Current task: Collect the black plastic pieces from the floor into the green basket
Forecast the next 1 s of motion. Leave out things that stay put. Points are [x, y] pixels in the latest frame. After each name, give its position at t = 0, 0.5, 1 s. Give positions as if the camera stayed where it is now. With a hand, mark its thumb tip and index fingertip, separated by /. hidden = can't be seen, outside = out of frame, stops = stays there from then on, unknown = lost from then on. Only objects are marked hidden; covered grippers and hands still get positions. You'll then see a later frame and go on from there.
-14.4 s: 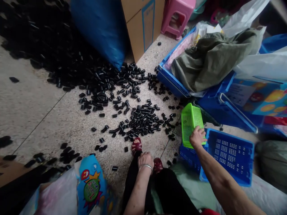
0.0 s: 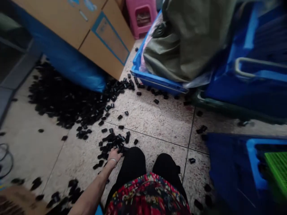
green plastic basket: [278, 176] [209, 147] [180, 134]

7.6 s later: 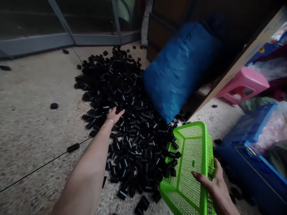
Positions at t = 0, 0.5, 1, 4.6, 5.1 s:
green plastic basket: [189, 168] [167, 162] [178, 171] hidden [158, 109]
bunch of black plastic pieces: hidden [155, 141] [164, 153] hidden hidden
left hand: [124, 110]/[116, 108] [152, 127]/[149, 124] [122, 154]/[115, 147] unknown
right hand: [197, 171]/[213, 160] [172, 162]/[187, 152] [188, 179]/[191, 169] unknown

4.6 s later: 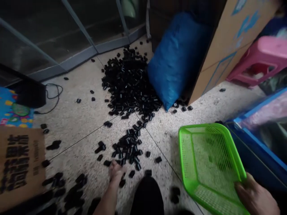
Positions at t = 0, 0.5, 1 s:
green plastic basket: hidden [147, 93] [181, 137]

